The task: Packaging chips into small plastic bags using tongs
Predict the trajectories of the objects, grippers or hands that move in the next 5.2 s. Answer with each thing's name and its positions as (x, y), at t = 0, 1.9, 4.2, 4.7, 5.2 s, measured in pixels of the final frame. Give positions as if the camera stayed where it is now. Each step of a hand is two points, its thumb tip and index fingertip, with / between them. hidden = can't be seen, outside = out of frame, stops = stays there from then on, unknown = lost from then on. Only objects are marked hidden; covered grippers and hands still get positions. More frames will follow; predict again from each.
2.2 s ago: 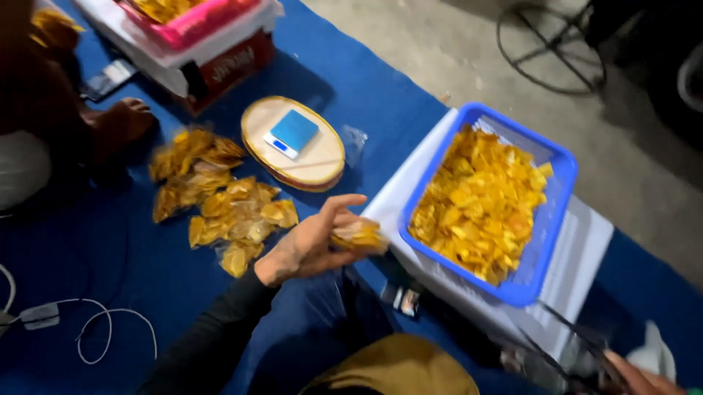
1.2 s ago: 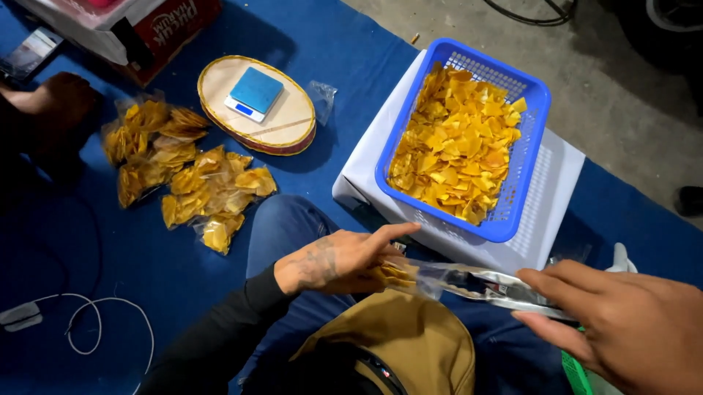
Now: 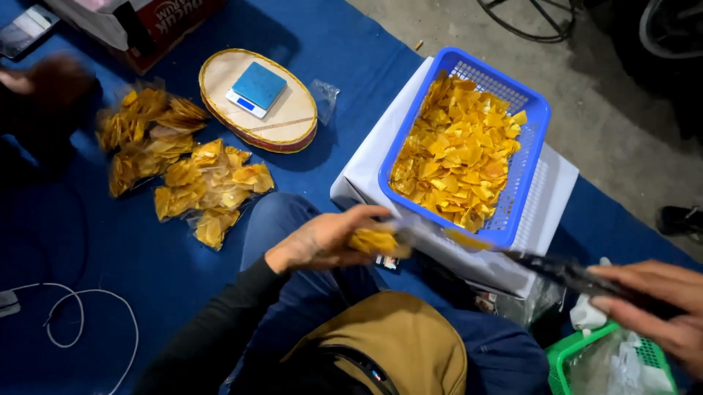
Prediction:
small plastic bag of chips: (379, 240) (258, 86) (264, 73) (112, 129) (184, 199)
left hand: (362, 260)/(387, 211) (204, 70)/(176, 64) (260, 59)/(258, 57) (96, 121)/(95, 126) (206, 219)/(183, 206)

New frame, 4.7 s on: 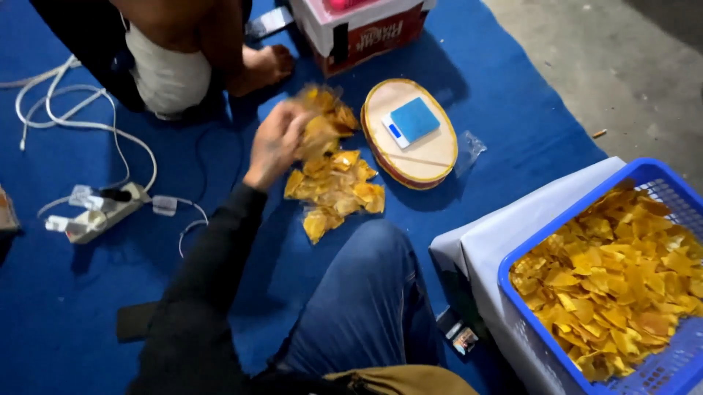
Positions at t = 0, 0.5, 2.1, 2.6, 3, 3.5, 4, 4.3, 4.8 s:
small plastic bag of chips: (315, 132) (324, 196) hidden hidden hidden (365, 214) stops
empty clear plastic bag: hidden hidden outside outside outside outside (668, 319) (673, 309) (667, 310)
left hand: (305, 119)/(302, 121) (332, 220)/(321, 200) unknown

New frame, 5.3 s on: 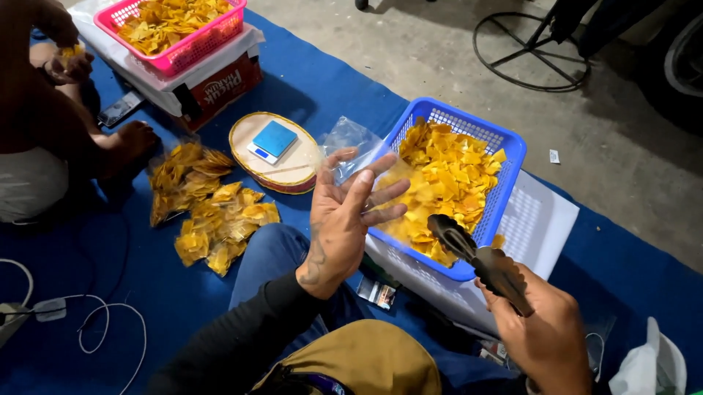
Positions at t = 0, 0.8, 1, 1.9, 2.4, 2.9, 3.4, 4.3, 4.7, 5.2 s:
metal tongs: (483, 263) (525, 247) (514, 252) (500, 253) (502, 245) (535, 282) (509, 277) (471, 289) (497, 253) (509, 248)
empty clear plastic bag: (362, 170) (418, 225) (410, 225) (458, 251) (467, 265) (450, 306) (413, 288) (397, 281) (435, 282) (455, 257)
left hand: (366, 178)/(354, 155) (415, 230)/(408, 202) (410, 219)/(406, 206) (458, 276)/(458, 245) (452, 272)/(462, 244) (439, 263)/(437, 261) (425, 239)/(447, 239) (418, 218)/(445, 232) (451, 253)/(454, 228) (450, 258)/(454, 230)
right hand: (490, 298)/(486, 277) (470, 258)/(488, 246) (462, 266)/(482, 247) (466, 263)/(482, 240) (484, 258)/(504, 237) (519, 284)/(533, 255) (519, 287)/(521, 260) (478, 299)/(479, 269) (463, 272)/(479, 242) (491, 256)/(493, 236)

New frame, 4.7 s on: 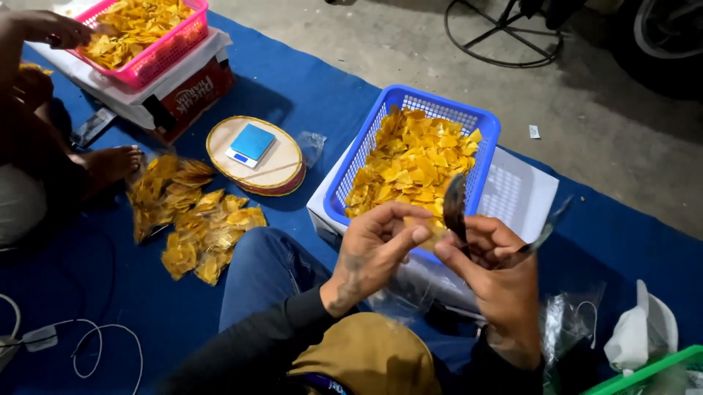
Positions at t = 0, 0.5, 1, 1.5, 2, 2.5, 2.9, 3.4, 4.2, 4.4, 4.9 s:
metal tongs: (472, 233) (483, 226) (493, 226) (493, 218) (491, 220) (479, 226) (477, 227) (474, 228) (480, 235) (500, 254) (496, 246)
empty clear plastic bag: (412, 269) (428, 242) (422, 241) (418, 244) (414, 252) (415, 255) (414, 253) (409, 263) (404, 274) (408, 284) (414, 311)
left hand: (424, 238)/(427, 213) (424, 243)/(425, 215) (410, 231)/(403, 223) (411, 229)/(412, 231) (401, 224)/(402, 228) (421, 226)/(424, 222) (416, 224)/(412, 228) (422, 250)/(429, 203) (413, 239)/(421, 238) (403, 233)/(405, 241) (390, 213)/(394, 227)
right hand: (441, 256)/(454, 224) (466, 237)/(467, 216) (470, 235)/(477, 217) (470, 223)/(485, 210) (459, 228)/(478, 211) (451, 236)/(467, 214) (451, 233)/(470, 212) (446, 239)/(463, 216) (452, 244)/(463, 224) (454, 254)/(462, 231) (444, 251)/(448, 226)

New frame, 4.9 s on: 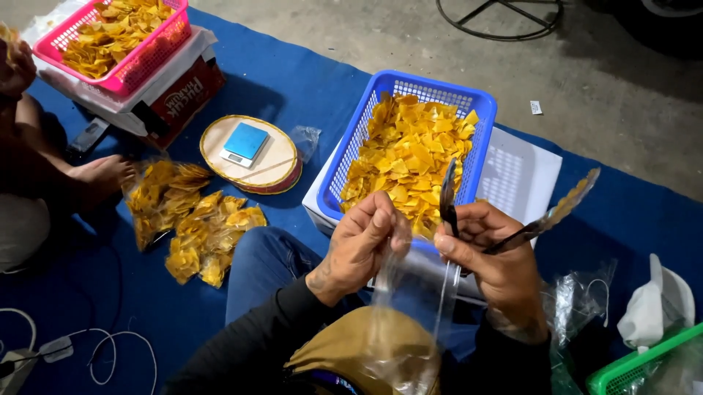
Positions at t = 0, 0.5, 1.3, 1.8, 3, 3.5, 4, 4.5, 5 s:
metal tongs: (494, 236) (520, 248) (462, 246) (388, 273) (375, 227) (377, 217) (381, 219) (372, 221) (369, 221)
empty clear plastic bag: (412, 307) (421, 251) (380, 229) (314, 205) (277, 189) (295, 188) (307, 173) (289, 182) (289, 178)
left hand: (382, 208)/(388, 221) (408, 248)/(403, 248) (361, 256)/(335, 223) (312, 221)/(314, 188) (304, 201)/(287, 171) (356, 242)/(310, 172) (350, 236)/(316, 175) (360, 236)/(310, 177) (361, 228)/(314, 171)
right hand: (441, 243)/(444, 218) (451, 258)/(477, 200) (415, 236)/(436, 195) (362, 270)/(371, 233) (397, 249)/(393, 237) (401, 238)/(397, 252) (407, 233)/(398, 254) (400, 235)/(389, 253) (399, 237)/(389, 253)

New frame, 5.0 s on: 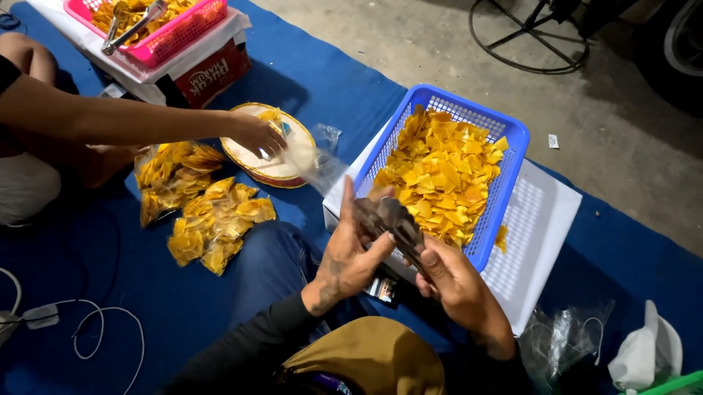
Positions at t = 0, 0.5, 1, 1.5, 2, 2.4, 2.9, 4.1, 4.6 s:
metal tongs: (395, 230) (413, 245) (397, 250) (395, 251) (384, 252) (409, 257) (386, 256) (410, 255) (413, 256)
empty clear plastic bag: (324, 176) (333, 191) (321, 208) (312, 205) (327, 193) (332, 211) (337, 203) (329, 190) (316, 190)
left hand: (389, 237)/(350, 173) (354, 268)/(380, 186) (358, 240)/(371, 199) (351, 222)/(331, 172) (340, 219)/(328, 177) (336, 210)/(325, 181) (353, 215)/(335, 187) (355, 232)/(367, 184) (324, 204)/(340, 170)
right hand: (426, 252)/(409, 266) (450, 250)/(410, 247) (432, 255)/(400, 265) (425, 255)/(400, 280) (411, 259)/(407, 288) (446, 268)/(426, 289) (413, 269)/(419, 293) (450, 246)/(399, 249) (448, 254)/(406, 254)

